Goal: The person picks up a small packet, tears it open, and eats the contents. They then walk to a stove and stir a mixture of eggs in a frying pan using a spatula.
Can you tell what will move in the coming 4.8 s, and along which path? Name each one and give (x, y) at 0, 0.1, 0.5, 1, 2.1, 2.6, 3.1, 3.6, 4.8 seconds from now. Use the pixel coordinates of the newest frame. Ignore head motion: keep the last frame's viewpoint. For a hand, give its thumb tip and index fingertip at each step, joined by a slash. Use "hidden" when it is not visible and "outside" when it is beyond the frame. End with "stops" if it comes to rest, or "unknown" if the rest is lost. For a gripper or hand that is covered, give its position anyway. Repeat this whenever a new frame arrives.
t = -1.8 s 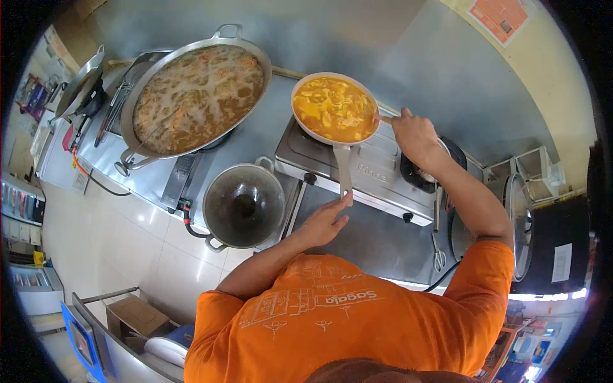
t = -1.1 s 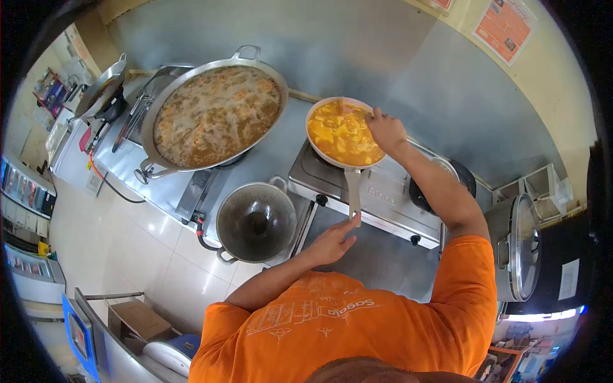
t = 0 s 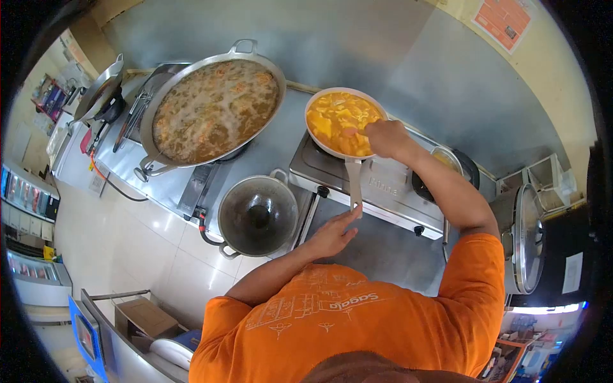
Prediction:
pink spatula with wooden handle: (358, 131) (356, 124) (370, 117) (369, 141) (331, 133) (341, 109) (331, 118) (352, 110) (388, 121)
right hand: (378, 141)/(376, 137) (373, 132)/(373, 131) (392, 125)/(391, 121) (384, 149)/(385, 145) (350, 148)/(353, 144) (345, 115)/(349, 122) (340, 125)/(349, 132) (355, 120)/(354, 124) (400, 136)/(400, 133)

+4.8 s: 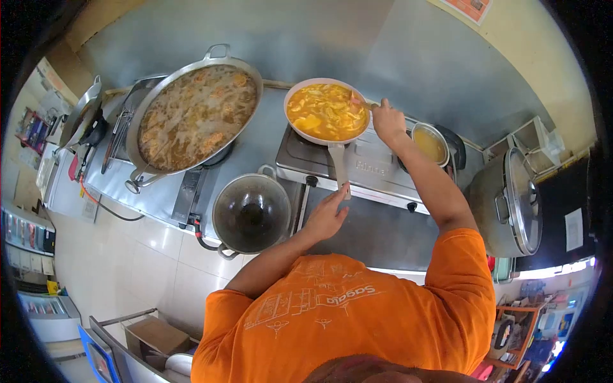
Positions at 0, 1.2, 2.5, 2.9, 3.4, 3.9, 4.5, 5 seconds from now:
pink spatula with wooden handle: (365, 103) (345, 122) (338, 105) (358, 112) (358, 110) (359, 97) (314, 117) (327, 98)
right hand: (379, 116)/(379, 113) (364, 130)/(362, 127) (358, 113)/(357, 109) (390, 109)/(388, 107) (374, 115)/(372, 111) (383, 103)/(378, 99) (337, 130)/(336, 125) (347, 105)/(346, 104)

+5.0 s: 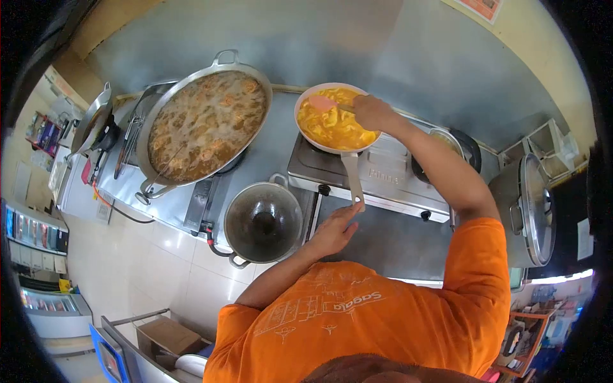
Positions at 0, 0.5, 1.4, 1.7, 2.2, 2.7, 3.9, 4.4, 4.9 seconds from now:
pink spatula with wooden handle: (338, 106) (351, 135) (354, 142) (345, 129) (345, 105) (352, 146) (326, 132) (327, 108) (333, 132)
right hand: (358, 113)/(357, 112) (374, 143)/(371, 142) (389, 142)/(385, 140) (369, 137)/(368, 134) (367, 106)/(366, 103) (380, 151)/(381, 151) (352, 143)/(353, 142) (331, 108)/(340, 124) (364, 146)/(367, 142)

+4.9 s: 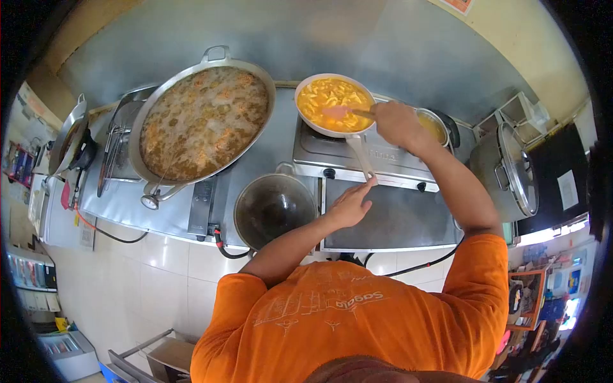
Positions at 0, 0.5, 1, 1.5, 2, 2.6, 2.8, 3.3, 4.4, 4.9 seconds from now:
pink spatula with wooden handle: (351, 112) (350, 106) (377, 100) (357, 110) (353, 89) (326, 109) (327, 101) (376, 102) (352, 80) (364, 82)
left hand: (369, 203)/(374, 179) (372, 202)/(373, 179) (374, 200)/(373, 179) (372, 201)/(372, 179) (374, 202)/(373, 179) (374, 201)/(375, 177) (373, 201)/(376, 178) (380, 198)/(379, 175) (377, 183)/(377, 177) (377, 184)/(377, 178)
right hand: (381, 122)/(381, 119) (364, 113)/(363, 111) (399, 98)/(396, 95) (370, 110)/(370, 107) (373, 90)/(373, 84) (342, 117)/(344, 114) (341, 109)/(341, 108) (400, 116)/(392, 107) (375, 78)/(366, 73) (387, 85)/(380, 80)

